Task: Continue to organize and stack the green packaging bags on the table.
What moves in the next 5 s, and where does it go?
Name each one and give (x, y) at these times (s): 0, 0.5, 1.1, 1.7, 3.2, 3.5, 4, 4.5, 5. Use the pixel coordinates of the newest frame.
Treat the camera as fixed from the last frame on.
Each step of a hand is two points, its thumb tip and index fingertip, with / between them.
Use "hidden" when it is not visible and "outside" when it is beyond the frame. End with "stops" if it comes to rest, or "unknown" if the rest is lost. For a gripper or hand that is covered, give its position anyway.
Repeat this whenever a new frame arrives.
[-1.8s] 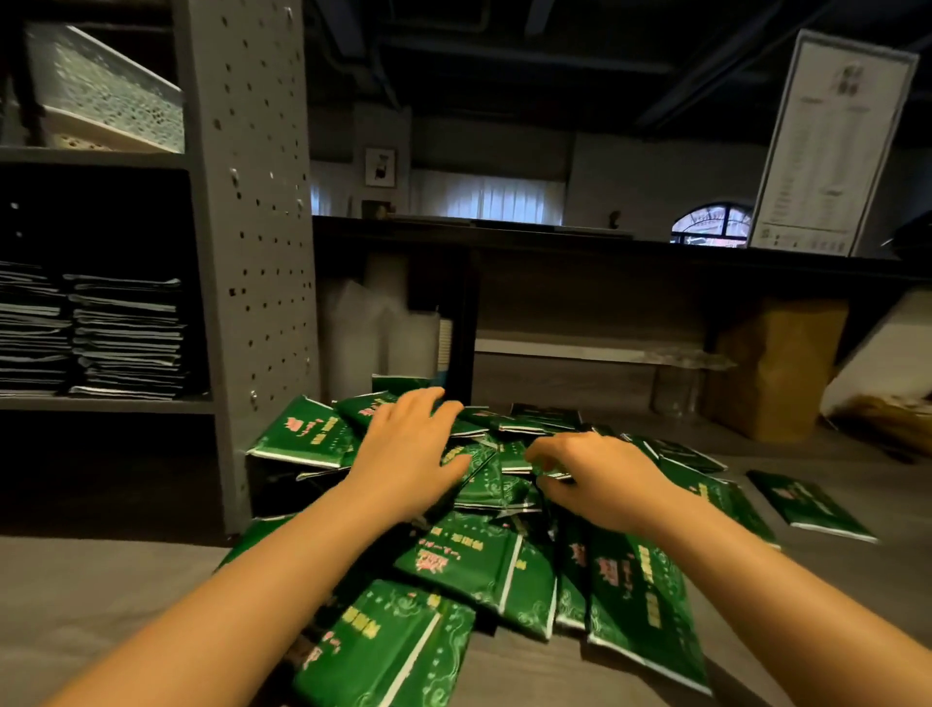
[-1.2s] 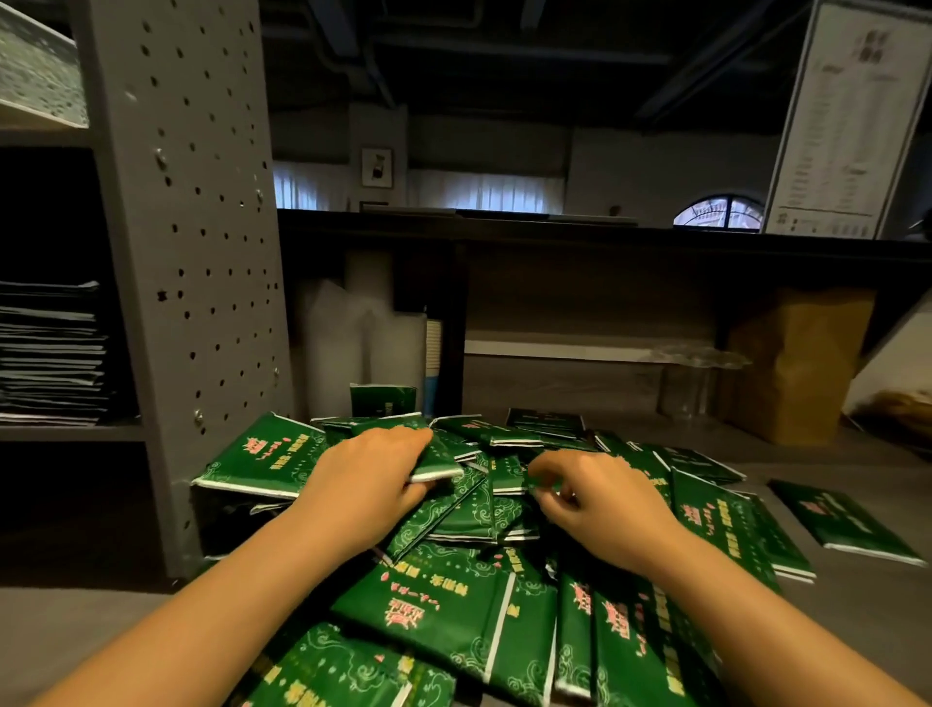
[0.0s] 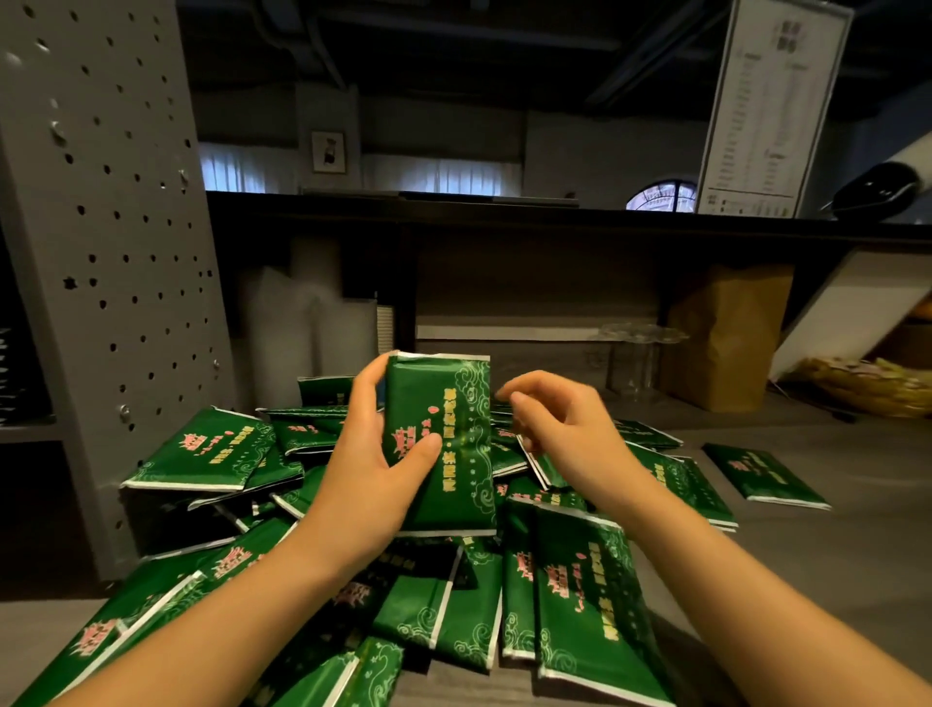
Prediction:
stack of green packets: (440, 445) (459, 479) (441, 467) (452, 469) (447, 476) (445, 486) (472, 487) (449, 463) (443, 465)
green packet: (651, 484) (657, 490) (633, 456) (481, 471) hidden hidden hidden hidden hidden
green packet: (520, 583) (520, 583) (520, 583) (520, 583) (568, 450) (525, 459) (479, 488) hidden hidden
green packet: (591, 601) (591, 601) (591, 601) (591, 601) (591, 601) (591, 601) (591, 601) (570, 590) (568, 533)
left hand: (436, 432)/(413, 354) (452, 469)/(437, 390) (433, 456)/(409, 380) (452, 433)/(442, 383) (441, 460)/(422, 395) (452, 456)/(446, 405) (473, 463)/(444, 391) (446, 444)/(415, 369) (439, 444)/(405, 379)
right hand: (508, 398)/(495, 403) (636, 468)/(667, 445) (616, 413)/(641, 349) (484, 419)/(504, 341) (555, 400)/(562, 353) (517, 395)/(520, 344) (485, 412)/(498, 360) (550, 542)/(545, 499) (541, 477)/(538, 449)

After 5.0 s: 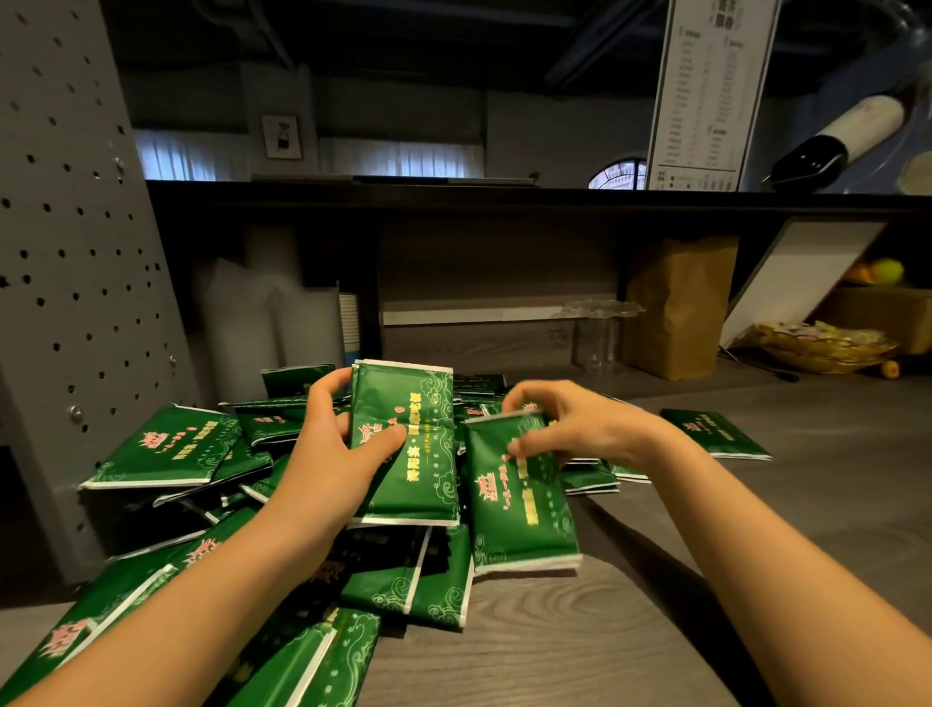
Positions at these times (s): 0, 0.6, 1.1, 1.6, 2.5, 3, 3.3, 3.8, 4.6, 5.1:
stack of green packets: (405, 443) (407, 450) (427, 458) (407, 446) stops
green packet: (518, 491) (447, 446) hidden hidden hidden hidden hidden hidden hidden hidden
green packet: (540, 415) (540, 415) (540, 415) (537, 422) (473, 398) (407, 426) hidden hidden hidden hidden
left hand: (401, 424)/(363, 364) (398, 404)/(398, 377) (426, 438)/(390, 379) (411, 428)/(369, 367) (398, 415)/(370, 373) (419, 426)/(370, 372) (409, 412)/(359, 350) (409, 416)/(361, 361) stops
right hand: (503, 448)/(499, 422) (449, 384)/(450, 343) (497, 362)/(487, 341) (556, 427)/(597, 432) (485, 372)/(486, 327) (428, 406)/(434, 351) (530, 393)/(528, 368) (533, 421)/(545, 401) (523, 442)/(545, 400) (531, 393)/(534, 374)

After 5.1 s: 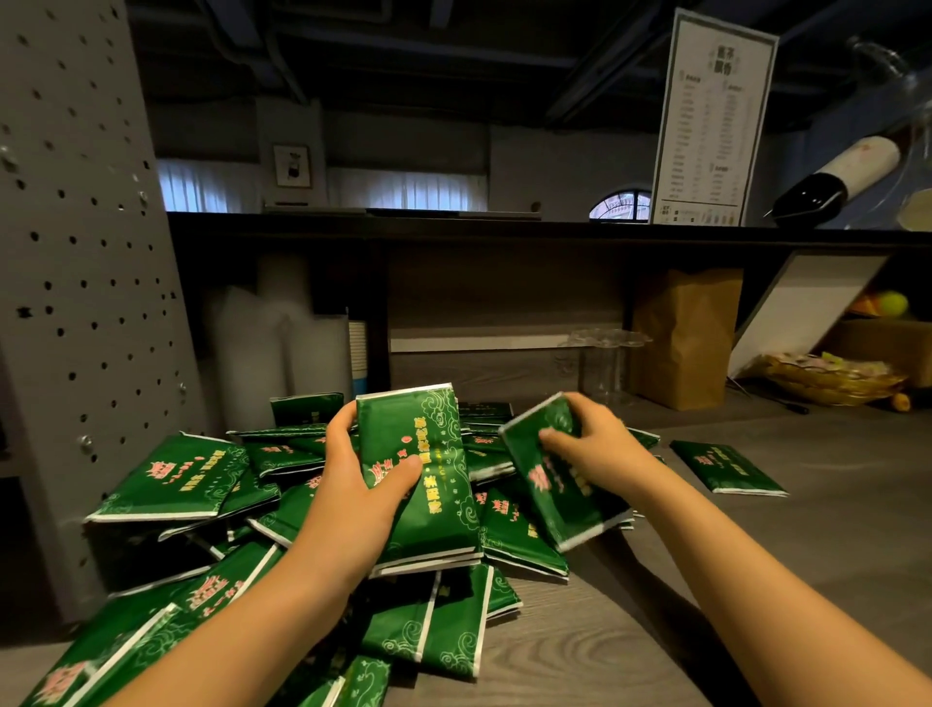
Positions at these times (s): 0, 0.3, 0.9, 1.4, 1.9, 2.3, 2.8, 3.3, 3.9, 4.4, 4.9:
green packet: (564, 471) (486, 441) (421, 479) hidden hidden hidden hidden hidden hidden hidden hidden
green packet: hidden hidden (553, 451) (550, 451) (549, 461) (559, 457) (513, 413) (416, 466) hidden hidden hidden
green packet: hidden hidden (553, 480) (553, 480) (553, 480) (553, 480) (553, 480) (553, 480) (553, 480) (575, 489) (584, 485)
left hand: (416, 452)/(370, 392) (402, 446)/(362, 393) (422, 456)/(372, 387) (402, 446)/(367, 387) (410, 449)/(370, 386) (412, 448)/(372, 388) (405, 443)/(367, 390) (386, 412)/(346, 382) (417, 453)/(366, 378) (420, 447)/(374, 381) (420, 450)/(375, 387)
right hand: (537, 424)/(540, 404) (496, 416)/(478, 390) (440, 433)/(440, 384) (542, 455)/(551, 433) (552, 447)/(567, 463) (557, 448)/(572, 394) (518, 409)/(505, 365) (437, 445)/(451, 373) (534, 423)/(514, 411) (552, 470)/(564, 481) (572, 488)/(579, 419)

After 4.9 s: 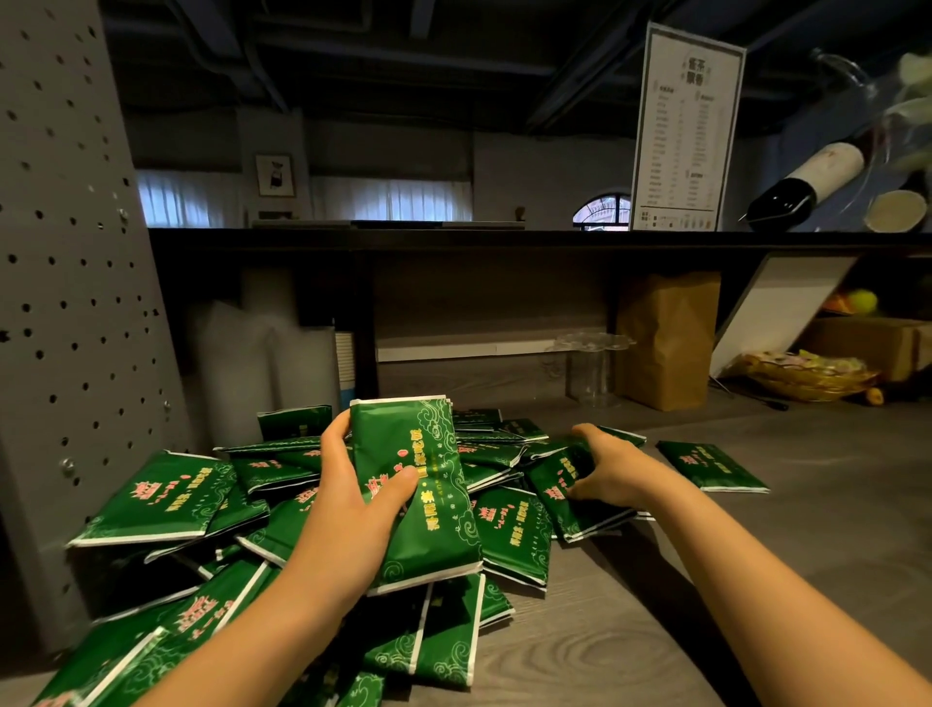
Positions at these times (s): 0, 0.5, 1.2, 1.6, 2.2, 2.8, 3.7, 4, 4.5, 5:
stack of green packets: (414, 491) (413, 488) (399, 483) (409, 481) (428, 503) (419, 503) (403, 494) (415, 497) (418, 496) (423, 499)
green packet: (577, 491) (543, 415) (385, 477) hidden hidden hidden hidden hidden hidden hidden
green packet: (636, 487) (636, 487) (636, 487) (636, 487) (633, 490) (634, 494) (487, 445) (425, 495) hidden hidden
left hand: (414, 462)/(368, 401) (413, 457)/(367, 396) (391, 427)/(346, 397) (417, 459)/(389, 426) (439, 478)/(402, 433) (425, 478)/(394, 438) (408, 462)/(384, 435) (407, 433)/(367, 424) (418, 459)/(361, 414) (421, 462)/(372, 414)
right hand: (566, 493)/(571, 424) (546, 401)/(564, 331) (418, 460)/(426, 380) (443, 421)/(432, 375) (606, 470)/(636, 448) (608, 498)/(634, 453) (469, 433)/(465, 392) (406, 468)/(420, 395) (552, 409)/(547, 390) (635, 472)/(660, 443)

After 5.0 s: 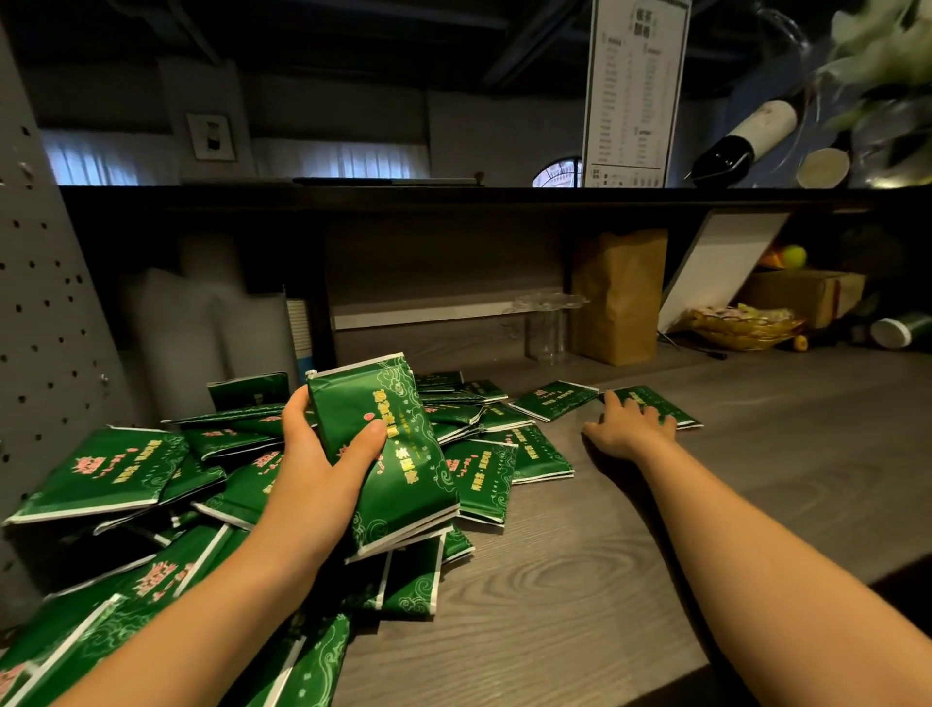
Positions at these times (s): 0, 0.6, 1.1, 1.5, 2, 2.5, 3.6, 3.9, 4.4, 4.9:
stack of green packets: (383, 453) (381, 453) (380, 453) (372, 446) (363, 455) (363, 448) (363, 437) (363, 440) (357, 430) (373, 457)
green packet: (651, 407) (625, 429) (586, 436) (500, 372) (357, 449) hidden hidden hidden hidden hidden
green packet: (479, 480) (479, 480) (479, 480) (479, 480) (479, 480) (479, 480) (479, 480) (479, 480) (479, 480) (467, 464)
left hand: (378, 418)/(327, 375) (378, 418)/(329, 376) (379, 416)/(330, 376) (367, 411)/(324, 377) (342, 379)/(304, 368) (385, 409)/(315, 352) (386, 434)/(306, 339) (384, 431)/(310, 340) (359, 393)/(283, 331) (370, 419)/(308, 366)
right hand: (588, 420)/(611, 392) (597, 418)/(612, 397) (558, 431)/(582, 377) (489, 348)/(489, 318) (348, 420)/(370, 356) (385, 390)/(393, 336) (391, 425)/(360, 380) (397, 422)/(374, 398) (469, 417)/(463, 399) (479, 454)/(473, 388)

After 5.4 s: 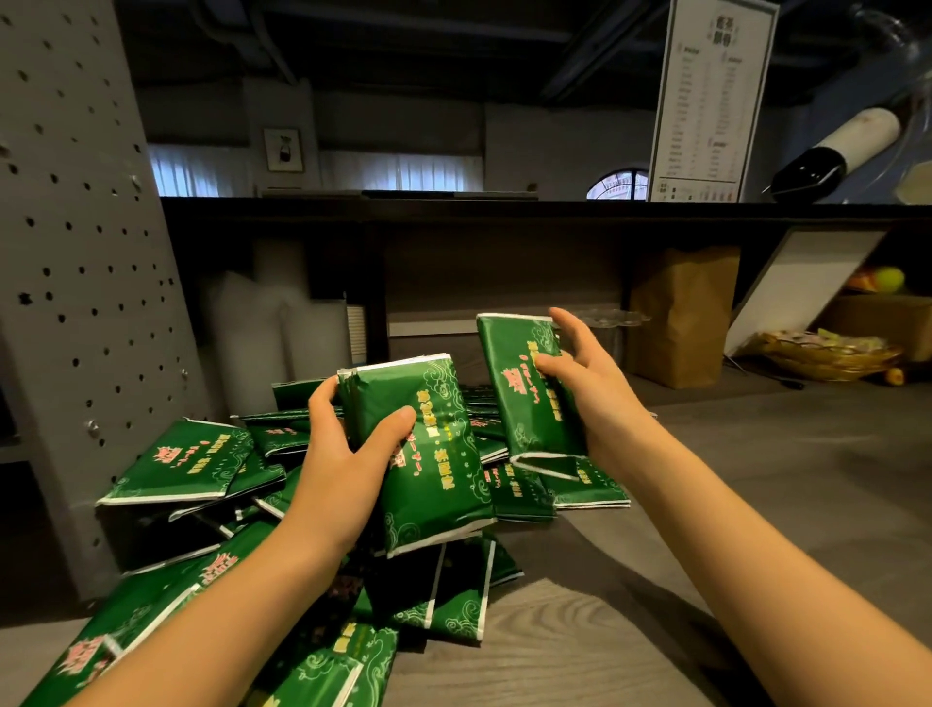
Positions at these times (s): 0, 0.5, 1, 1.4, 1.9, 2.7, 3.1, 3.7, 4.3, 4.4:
stack of green packets: (418, 453) (416, 462) (421, 464) (420, 458) (426, 471) (402, 447) (405, 463) (388, 451) (381, 439) (385, 449)
green packet: (532, 386) (430, 447) hidden hidden hidden hidden hidden hidden hidden hidden
green packet: (585, 483) (585, 483) (585, 483) (585, 483) (599, 480) (518, 355) (395, 453) hidden hidden hidden
green packet: hidden hidden hidden hidden hidden hidden hidden (516, 449) (502, 440) (528, 465)
left hand: (405, 406)/(352, 363) (384, 386)/(336, 370) (427, 425)/(348, 361) (425, 418)/(341, 338) (438, 438)/(365, 348) (405, 407)/(332, 352) (415, 394)/(318, 354) (392, 406)/(301, 343) stops
right hand: (531, 359)/(538, 309) (442, 411)/(468, 332) (448, 403)/(451, 338) (533, 420)/(538, 414) (576, 491)/(596, 415) (491, 381)/(483, 345) (411, 444)/(411, 375) (491, 437)/(490, 402) (493, 452)/(515, 421) (497, 466)/(523, 401)

